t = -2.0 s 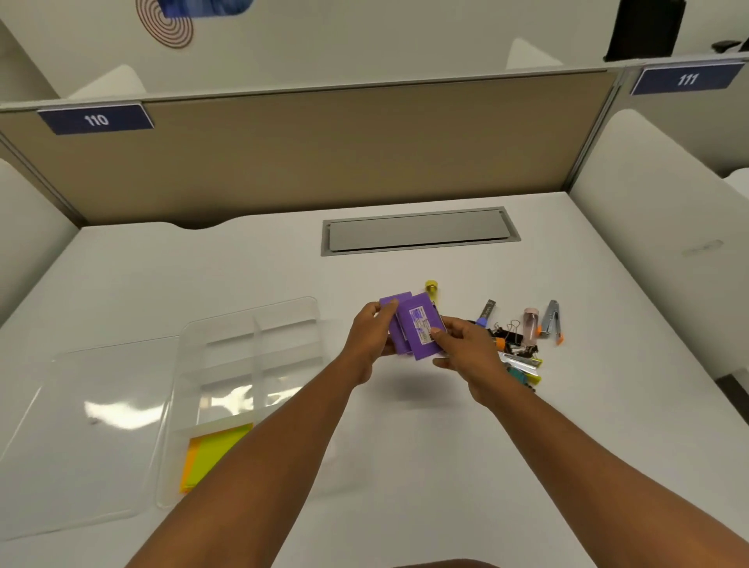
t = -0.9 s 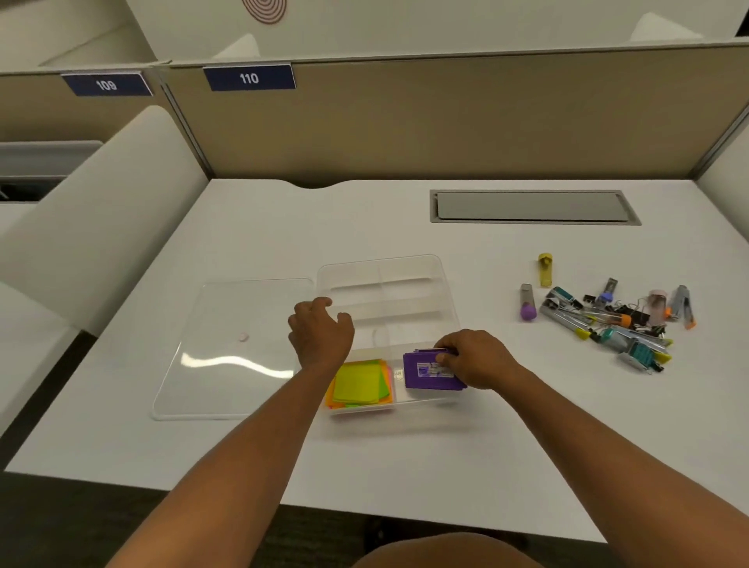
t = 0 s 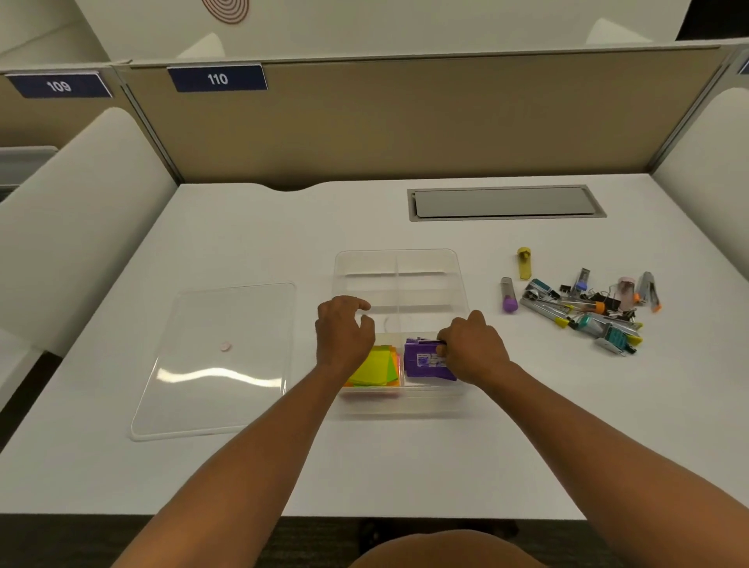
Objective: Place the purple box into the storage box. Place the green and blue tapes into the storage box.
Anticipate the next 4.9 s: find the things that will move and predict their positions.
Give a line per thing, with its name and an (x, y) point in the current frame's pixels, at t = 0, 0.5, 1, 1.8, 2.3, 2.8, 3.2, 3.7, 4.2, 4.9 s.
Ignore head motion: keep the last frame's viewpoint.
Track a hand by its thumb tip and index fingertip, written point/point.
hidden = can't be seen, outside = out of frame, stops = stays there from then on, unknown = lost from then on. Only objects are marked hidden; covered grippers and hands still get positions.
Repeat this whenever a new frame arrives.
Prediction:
purple boxes: (428, 361) (430, 367) (444, 365) stops
teal and silver tape: (542, 288) (542, 288) (542, 288) (542, 288) (547, 285) (554, 279) (527, 277) (449, 297) (449, 315) (446, 321)
teal and silver tape: (607, 334) (607, 334) (607, 334) (607, 334) (607, 334) (602, 333) (584, 310) (499, 288) (500, 294) (449, 300)
left hand: (364, 317)/(368, 307) (407, 327)/(416, 325) (423, 317)/(432, 315) (521, 283)/(522, 277) (554, 290)/(537, 277) (565, 286)/(542, 265) (535, 287)/(515, 261) (453, 308)/(446, 283) (447, 322)/(446, 303) (438, 306)/(437, 297)
right hand: (434, 347)/(443, 338) (441, 359)/(447, 348) (445, 339)/(451, 338) (558, 291)/(550, 291) (634, 303)/(623, 302) (601, 342)/(612, 324) (577, 317)/(588, 304) (498, 296)/(502, 295) (503, 298)/(506, 296) (453, 291)/(446, 283)

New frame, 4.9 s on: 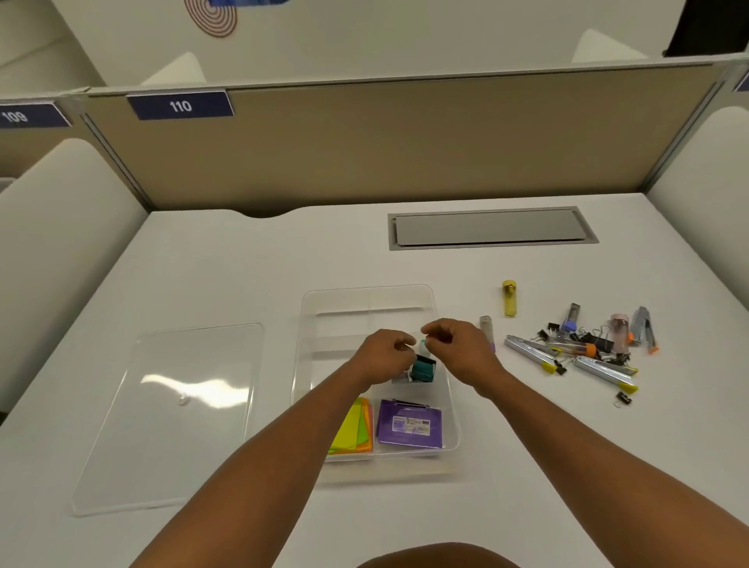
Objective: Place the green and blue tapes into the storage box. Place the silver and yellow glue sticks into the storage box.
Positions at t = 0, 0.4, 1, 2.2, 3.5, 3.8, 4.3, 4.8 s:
teal and silver tape: (421, 371) (425, 371) (404, 375) stops
teal and silver tape: (425, 348) (427, 348) (409, 360) (382, 358) (397, 358) stops
silver tube with purple cap: (487, 330) (487, 330) (487, 330) (487, 330) (488, 328) (489, 323) (480, 310) (420, 313)
yellow tube: (509, 297) (509, 297) (509, 297) (509, 297) (509, 297) (511, 298) (499, 297) (457, 313)
left hand: (413, 354)/(413, 341) (428, 370)/(415, 349) (384, 336)/(391, 332) (371, 332)/(379, 327) (504, 341)/(482, 320) (496, 338)/(482, 325) (488, 321)/(475, 302) (427, 325)/(413, 303)
right hand: (428, 338)/(421, 329) (437, 340)/(425, 331) (421, 370)/(404, 341) (384, 360)/(379, 353) (521, 319)/(518, 305) (508, 310)/(517, 285) (505, 313)/(507, 284) (460, 315)/(459, 299)

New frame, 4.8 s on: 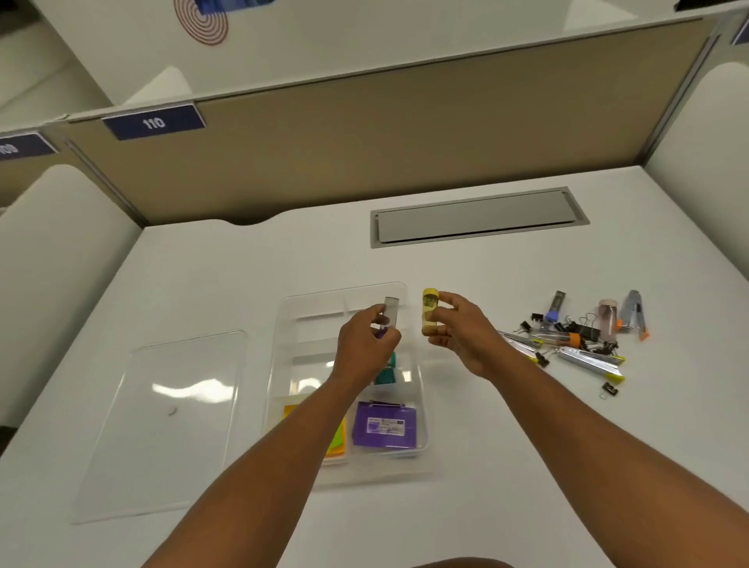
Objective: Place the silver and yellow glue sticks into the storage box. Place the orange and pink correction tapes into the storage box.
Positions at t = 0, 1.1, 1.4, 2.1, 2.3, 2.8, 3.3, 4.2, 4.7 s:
silver tube with purple cap: (390, 313) (328, 382) (318, 386) stops
yellow tube: (429, 310) (333, 329) (322, 345) (324, 379) stops
clear tube with orange cap: (559, 338) (559, 338) (559, 338) (559, 338) (559, 338) (559, 338) (559, 338) (562, 343) (527, 311)
pink tube: (607, 319) (607, 319) (607, 319) (607, 319) (607, 319) (607, 319) (607, 319) (588, 320) (566, 301)
left hand: (395, 326)/(383, 303) (311, 381)/(320, 378) (299, 372)/(311, 372) (271, 359)/(288, 360) (289, 355)/(304, 360) (406, 340)/(423, 345) (519, 332)/(534, 332) (554, 341)/(557, 328) (535, 320)/(524, 295)
right hand: (428, 313)/(430, 296) (333, 332)/(338, 317) (330, 348)/(328, 331) (321, 367)/(315, 358) (333, 355)/(327, 349) (441, 349)/(433, 340) (569, 339)/(558, 330) (596, 322)/(606, 343) (564, 310)/(561, 312)

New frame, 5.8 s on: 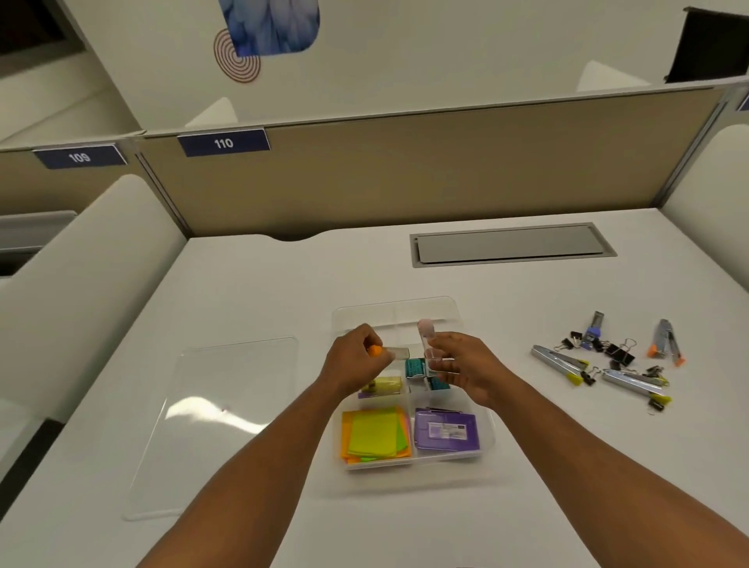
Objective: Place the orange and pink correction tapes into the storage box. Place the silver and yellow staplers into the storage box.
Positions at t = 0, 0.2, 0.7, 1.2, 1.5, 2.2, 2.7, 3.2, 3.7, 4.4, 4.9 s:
clear tube with orange cap: (389, 353) (384, 353) (382, 367) (379, 370) (374, 373) stops
pink tube: (428, 340) (416, 340) (408, 342) (384, 346) (372, 359) stops
silver and yellow stapler: (559, 364) (559, 364) (559, 364) (559, 364) (559, 364) (559, 364) (559, 364) (568, 368) (571, 374) (556, 343) (462, 316)
silver and yellow stapler: (637, 384) (637, 384) (637, 384) (637, 384) (637, 384) (637, 384) (637, 384) (619, 377) (616, 379) (593, 357) (511, 343)
left hand: (393, 353)/(381, 346) (385, 354)/(374, 345) (379, 362)/(371, 351) (349, 356)/(360, 363) (332, 357)/(347, 363) (382, 353)/(394, 356) (481, 347)/(489, 342) (548, 363)/(570, 351) (564, 371)/(583, 355) (558, 348)/(565, 330) (463, 321)/(464, 305)
right hand: (429, 338)/(427, 340) (416, 341)/(414, 341) (408, 344)/(406, 344) (385, 350)/(389, 336) (382, 360)/(377, 342) (412, 358)/(412, 347) (527, 357)/(518, 353) (626, 382)/(620, 370) (636, 384)/(637, 375) (593, 347)/(599, 350) (513, 331)/(509, 335)

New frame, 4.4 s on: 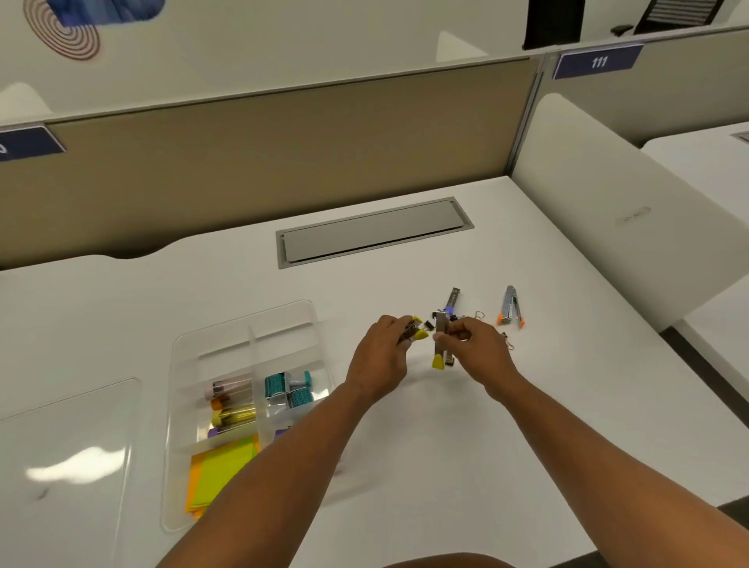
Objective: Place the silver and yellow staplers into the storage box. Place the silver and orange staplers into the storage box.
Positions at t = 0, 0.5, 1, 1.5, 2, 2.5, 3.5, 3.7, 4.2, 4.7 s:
silver and yellow stapler: (412, 330) (319, 321) (306, 333) (311, 345) (292, 351) stops
silver and yellow stapler: (441, 341) (365, 341) (343, 334) (336, 326) (286, 325) (281, 342) (291, 338) stops
left hand: (407, 339)/(413, 319) (310, 330)/(310, 312) (293, 341)/(296, 337) (289, 345)/(300, 328) (244, 343)/(260, 337) (243, 344)/(258, 338) (346, 327)/(362, 327) (374, 328)/(390, 327) (445, 316)/(441, 306) (445, 308)/(441, 315)
right hand: (437, 333)/(444, 334) (361, 330)/(361, 334) (337, 323)/(337, 331) (330, 314)/(321, 323) (293, 322)/(285, 317) (293, 338)/(278, 326) (398, 332)/(389, 327) (430, 333)/(420, 327) (498, 313)/(492, 304) (500, 314)/(516, 303)

